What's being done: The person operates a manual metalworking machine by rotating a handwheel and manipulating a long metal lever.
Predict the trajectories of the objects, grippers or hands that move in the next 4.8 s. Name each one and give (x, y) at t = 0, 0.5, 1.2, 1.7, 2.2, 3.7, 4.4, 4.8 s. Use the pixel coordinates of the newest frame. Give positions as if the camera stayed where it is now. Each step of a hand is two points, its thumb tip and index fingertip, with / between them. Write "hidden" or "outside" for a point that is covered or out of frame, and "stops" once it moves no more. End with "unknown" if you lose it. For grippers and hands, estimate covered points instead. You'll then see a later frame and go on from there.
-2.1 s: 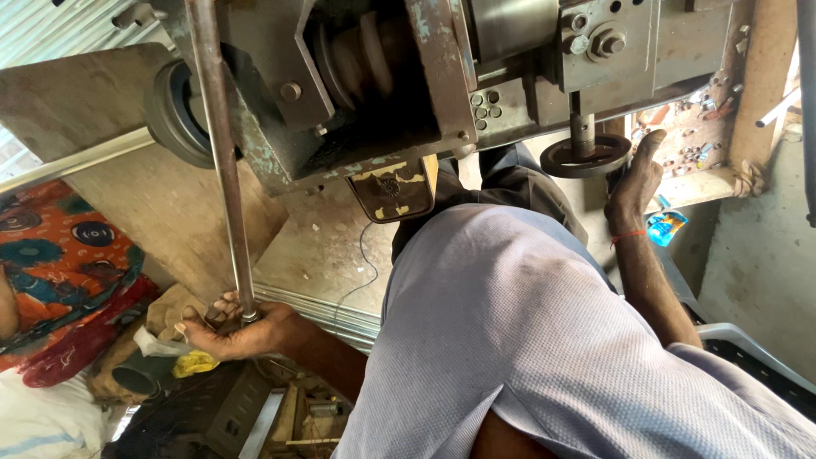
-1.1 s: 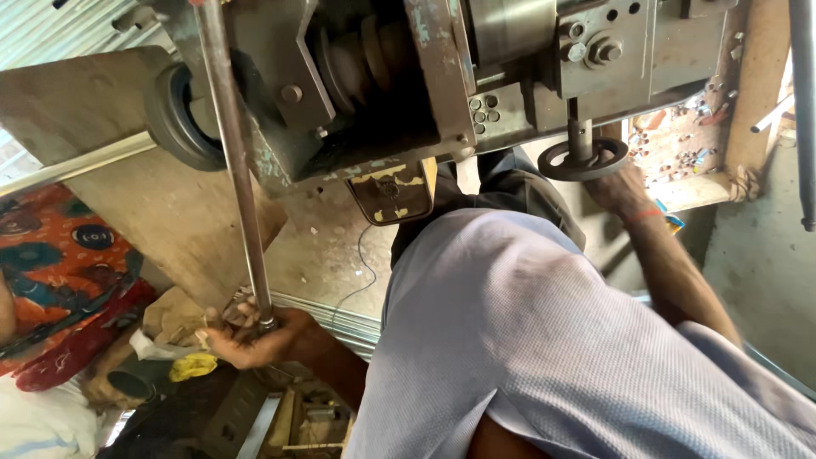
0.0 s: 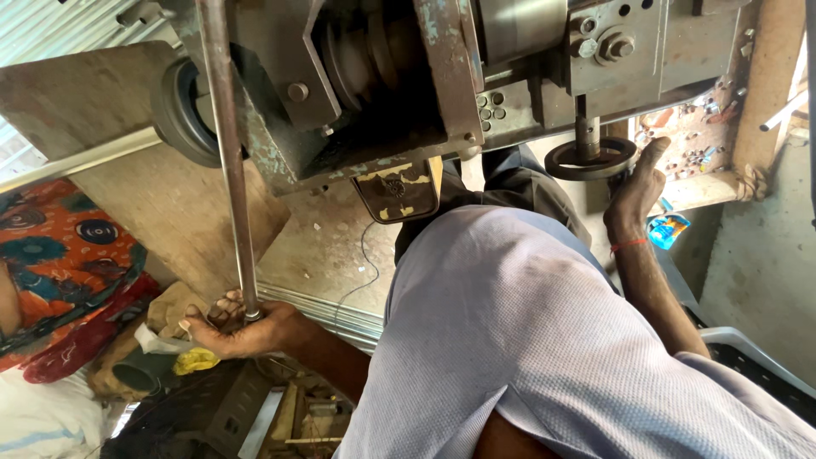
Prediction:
left hand: (229, 294)/(193, 321) (227, 295)/(193, 319) (230, 295)/(191, 322) (222, 311)/(187, 325) (222, 305)/(187, 315) (235, 290)/(198, 319) (210, 321)/(188, 314) (198, 334)/(186, 312)
right hand: (667, 138)/(611, 145) (672, 133)/(618, 155) (601, 179)/(587, 178) (552, 172)/(561, 167) (570, 169)/(566, 185) (615, 163)/(607, 154) (571, 180)/(573, 167) (572, 171)/(567, 184)

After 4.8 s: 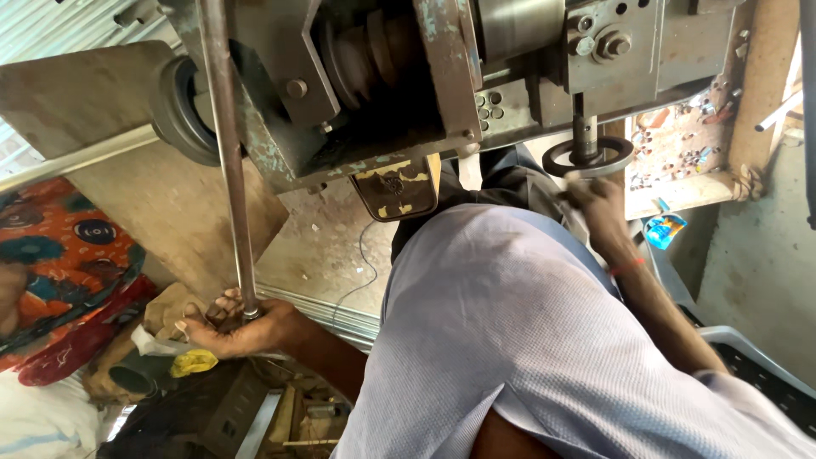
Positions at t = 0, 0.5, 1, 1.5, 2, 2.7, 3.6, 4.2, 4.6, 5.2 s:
left hand: (195, 334)/(182, 312) (224, 297)/(189, 321) (223, 308)/(192, 318) (228, 292)/(189, 321) (229, 292)/(187, 325) (224, 292)/(189, 322) (229, 297)/(194, 321) (203, 334)/(195, 311) (221, 292)/(182, 325) (191, 338)/(177, 310)
right hand: (569, 172)/(565, 185) (665, 140)/(613, 161) (643, 150)/(604, 166) (598, 180)/(589, 186) (557, 183)/(558, 172) (652, 150)/(608, 152) (557, 173)/(563, 184) (562, 167)/(564, 162) (579, 178)/(576, 162) (656, 144)/(604, 151)

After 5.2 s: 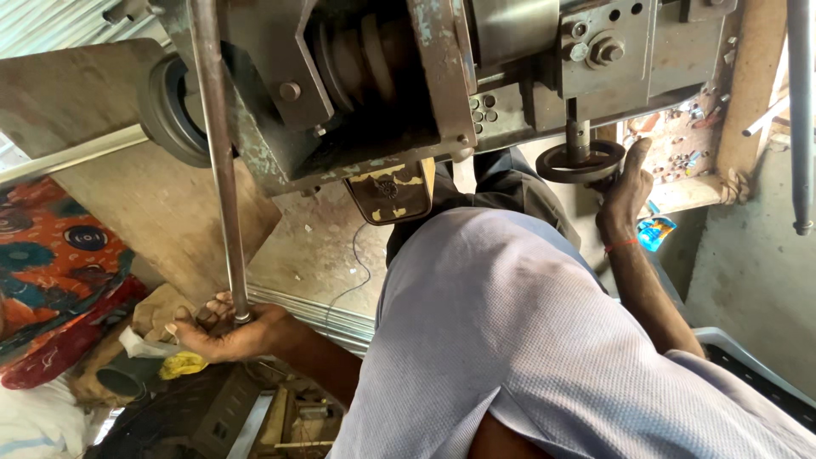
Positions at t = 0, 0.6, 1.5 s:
left hand: (186, 339)/(171, 311) (220, 302)/(188, 325) (242, 301)/(201, 332)
right hand: (653, 143)/(601, 150) (656, 136)/(613, 175) (578, 166)/(579, 153)

